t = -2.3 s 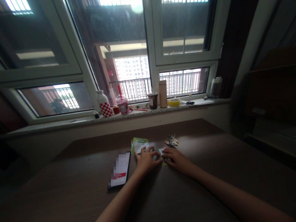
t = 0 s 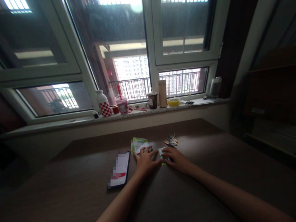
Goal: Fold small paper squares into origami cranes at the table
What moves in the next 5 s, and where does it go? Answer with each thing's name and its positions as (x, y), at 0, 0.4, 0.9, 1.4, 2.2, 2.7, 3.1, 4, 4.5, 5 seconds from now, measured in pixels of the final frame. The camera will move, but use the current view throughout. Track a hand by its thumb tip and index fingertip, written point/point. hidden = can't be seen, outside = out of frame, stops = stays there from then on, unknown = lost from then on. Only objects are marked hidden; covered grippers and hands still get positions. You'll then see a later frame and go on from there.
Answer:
right hand: (164, 161)/(160, 157) (164, 161)/(160, 157) (164, 160)/(160, 157) (164, 161)/(160, 157) (166, 153)/(165, 155) (168, 157)/(165, 155) (170, 162)/(165, 155) (169, 156)/(167, 156) (167, 153)/(165, 154) (168, 152)/(164, 150)

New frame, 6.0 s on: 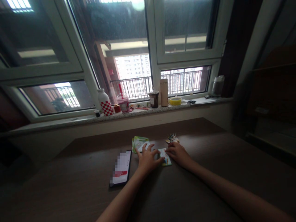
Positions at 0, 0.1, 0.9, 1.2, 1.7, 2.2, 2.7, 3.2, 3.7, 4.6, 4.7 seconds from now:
right hand: (167, 153)/(165, 152) (167, 152)/(165, 152) (167, 156)/(165, 152) (168, 159)/(165, 151) (171, 165)/(165, 152) (170, 156)/(168, 155) (170, 156)/(168, 155) (169, 152)/(166, 150) (168, 152)/(166, 148) (169, 159)/(166, 151) (169, 160)/(166, 151)

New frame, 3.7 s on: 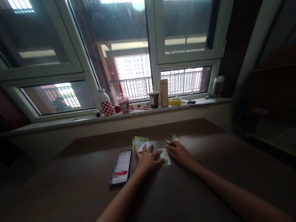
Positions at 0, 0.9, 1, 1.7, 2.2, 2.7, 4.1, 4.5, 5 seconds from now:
right hand: (168, 152)/(166, 149) (168, 159)/(165, 151) (169, 160)/(166, 151) (171, 166)/(166, 152) (169, 159)/(168, 155) (169, 155)/(167, 155) (167, 155)/(165, 149) (169, 160)/(165, 152) (171, 167)/(166, 153)

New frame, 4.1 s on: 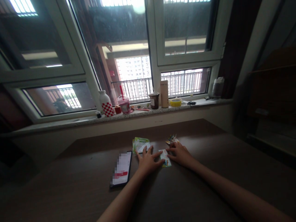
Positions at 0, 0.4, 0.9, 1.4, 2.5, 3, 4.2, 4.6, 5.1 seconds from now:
right hand: (168, 156)/(166, 150) (170, 161)/(166, 153) (172, 168)/(166, 154) (168, 167)/(164, 155) (169, 160)/(165, 158) (168, 158)/(166, 160) (168, 157)/(164, 155) (168, 158)/(164, 155) (169, 159)/(163, 156)

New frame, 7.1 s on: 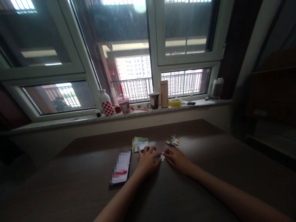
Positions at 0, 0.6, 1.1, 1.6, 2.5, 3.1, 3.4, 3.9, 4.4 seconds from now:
right hand: (167, 158)/(162, 155) (167, 161)/(164, 161) (167, 162)/(164, 163) (168, 159)/(164, 159) stops

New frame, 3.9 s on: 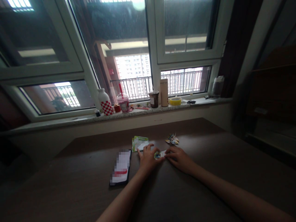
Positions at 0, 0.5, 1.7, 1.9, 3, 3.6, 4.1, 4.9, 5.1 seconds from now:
right hand: (168, 158)/(164, 158) (168, 158)/(164, 159) (172, 152)/(169, 150) (172, 151)/(169, 149) (168, 155)/(171, 152) (166, 161)/(170, 152) (169, 156)/(167, 156) (171, 151)/(169, 150) (171, 151)/(169, 150)

